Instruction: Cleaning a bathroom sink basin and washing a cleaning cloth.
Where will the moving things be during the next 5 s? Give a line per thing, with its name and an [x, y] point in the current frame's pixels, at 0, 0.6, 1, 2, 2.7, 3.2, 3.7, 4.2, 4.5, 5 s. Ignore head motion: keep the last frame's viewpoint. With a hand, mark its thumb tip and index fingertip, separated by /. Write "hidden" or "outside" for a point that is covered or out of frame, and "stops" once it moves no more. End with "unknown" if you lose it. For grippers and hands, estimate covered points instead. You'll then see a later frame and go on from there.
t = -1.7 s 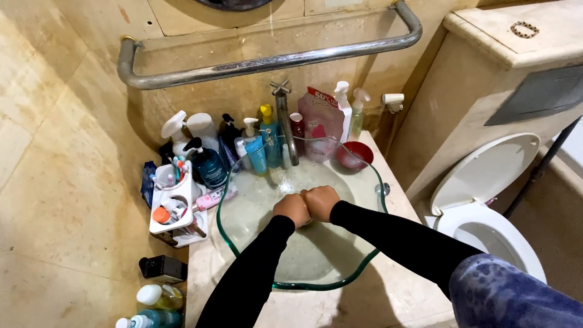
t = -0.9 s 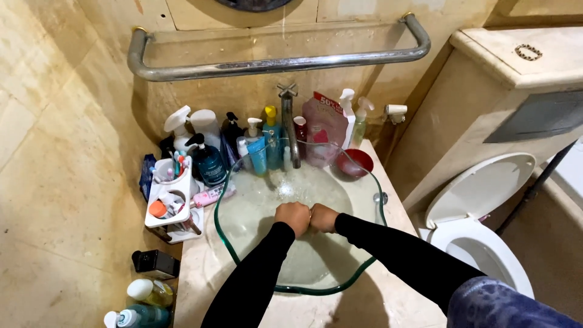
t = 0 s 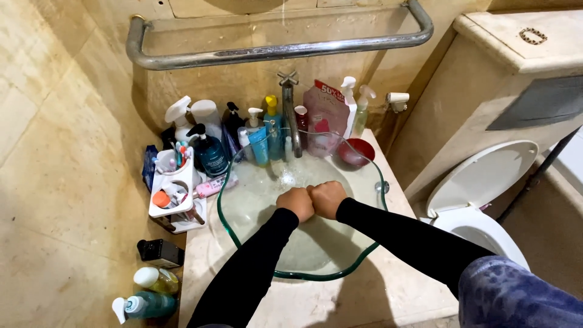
grey-beige cleaning cloth: [310, 203] [309, 203] [300, 213] [335, 229] [330, 231] [343, 204] [288, 194] [300, 195] [278, 215] [241, 211]
small pink bottle: [212, 187] [212, 187] [212, 187] [217, 182] [205, 171] [199, 176] stops
left hand: [308, 204]/[306, 201] [303, 201]/[299, 203] [289, 216]/[287, 205] [217, 180]/[223, 193] [211, 176]/[200, 179] [215, 203]/[213, 207] [290, 208]/[274, 192] [300, 214]/[284, 204] [279, 217]/[269, 205] [251, 215]/[247, 215]
right hand: [312, 202]/[313, 196] [306, 217]/[308, 214] [298, 226]/[300, 225] [337, 240]/[339, 227] [335, 241]/[335, 224] [347, 219]/[345, 207] [303, 195]/[297, 213] [307, 200]/[306, 203] [283, 204]/[276, 202] [218, 120]/[229, 126]

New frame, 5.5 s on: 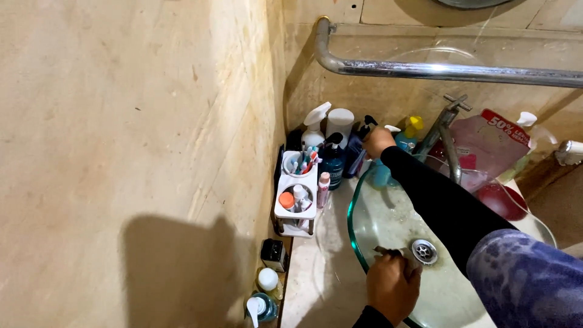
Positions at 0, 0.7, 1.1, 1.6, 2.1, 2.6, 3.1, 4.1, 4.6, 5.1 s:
grey-beige cleaning cloth: [397, 256] [396, 258] [396, 259] [396, 262] [396, 264] [393, 265] [398, 263] [419, 171] [346, 231] [351, 259]
purple squeeze tube: [356, 157] [353, 160] [354, 164] [349, 167] [343, 169] [357, 154] [351, 163] stops
left hand: [420, 268]/[409, 273] [417, 270]/[407, 273] [416, 271]/[406, 275] [417, 274]/[406, 280] [416, 274]/[403, 274] [415, 274]/[402, 276] [415, 271]/[404, 272] [409, 267]/[381, 240] [399, 278]/[366, 243] [378, 283]/[353, 249]
right hand: [364, 143]/[366, 148] [367, 142]/[372, 143] [368, 142]/[370, 140] [366, 143]/[366, 146] [359, 142]/[359, 146] [374, 141]/[375, 141] [355, 145]/[355, 143] [406, 185]/[418, 170] [355, 251]/[345, 236] [364, 283]/[352, 269]

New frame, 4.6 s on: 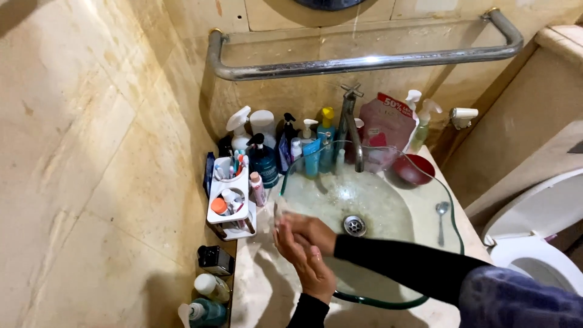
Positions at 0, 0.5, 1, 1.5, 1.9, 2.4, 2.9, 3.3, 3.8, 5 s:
grey-beige cleaning cloth: [279, 217] [284, 241] [424, 250] [384, 146] [403, 255] [357, 214] [353, 161] [294, 216] [310, 166] [302, 207]
left hand: [313, 246]/[285, 223] [292, 254]/[272, 230] [318, 230]/[306, 215] [326, 230]/[311, 215] [324, 226]/[308, 214] [335, 229]/[320, 212] [334, 227]/[320, 211] [329, 231]/[308, 210] [329, 233]/[307, 211] [330, 232]/[312, 208]
right hand: [290, 233]/[278, 221] [299, 260]/[287, 250] [434, 267]/[428, 264] [388, 172]/[379, 153] [409, 254]/[397, 256] [364, 222]/[352, 213] [352, 174]/[346, 156] [308, 240]/[287, 222] [310, 173]/[315, 152] [305, 222]/[305, 216]

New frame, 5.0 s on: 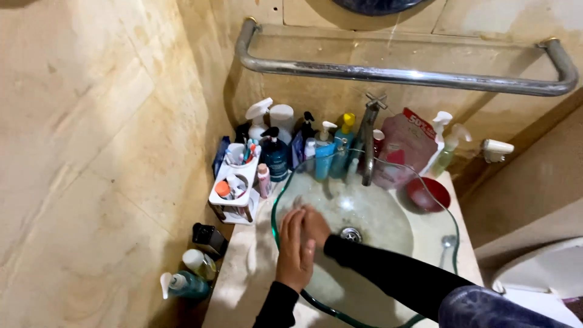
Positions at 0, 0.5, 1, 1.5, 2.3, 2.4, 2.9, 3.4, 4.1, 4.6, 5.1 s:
grey-beige cleaning cloth: [299, 207] [393, 199] [335, 281] [313, 221] [299, 201] [314, 197] [384, 175] [412, 210] [278, 268] [287, 176] [286, 289]
left hand: [312, 239]/[301, 210] [310, 239]/[306, 209] [312, 240]/[307, 208] [312, 238]/[306, 208] [314, 243]/[307, 211] [313, 245]/[305, 210] [313, 241]/[307, 211] [312, 241]/[307, 214] [225, 234]/[248, 213] [225, 249]/[246, 236] [243, 225]/[262, 214]
right hand: [299, 222]/[300, 216] [385, 217]/[390, 206] [345, 281]/[327, 273] [316, 228]/[313, 215] [298, 217]/[296, 204] [302, 261]/[295, 244] [389, 192]/[385, 182] [418, 227]/[409, 213] [289, 279]/[278, 258] [289, 181]/[288, 171] [295, 304]/[289, 298]

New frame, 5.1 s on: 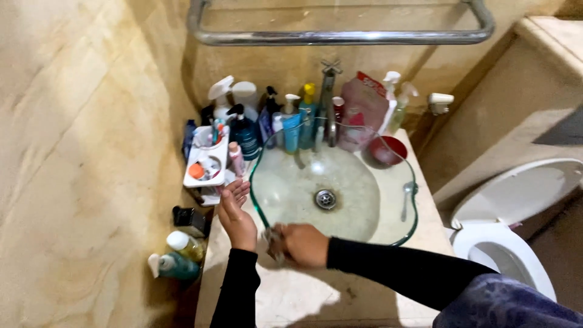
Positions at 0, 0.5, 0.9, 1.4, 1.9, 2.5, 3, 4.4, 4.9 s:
grey-beige cleaning cloth: [274, 244] [407, 222] [388, 171] [398, 182] [374, 182] [351, 134] [337, 147] [366, 180] [363, 193]
left hand: [224, 192]/[241, 182] [288, 212]/[291, 198] [301, 216]/[297, 201] [302, 213]/[299, 201] [301, 210]/[295, 198] [288, 232]/[281, 220] [288, 242]/[279, 232] [362, 194]/[339, 167] [359, 200]/[345, 177]
right hand: [284, 256]/[278, 252] [415, 232]/[401, 218] [407, 160]/[391, 158] [410, 169]/[395, 166] [392, 164]/[375, 165] [360, 120]/[345, 125] [350, 131]/[337, 139] [381, 177]/[378, 156] [379, 186]/[372, 173]

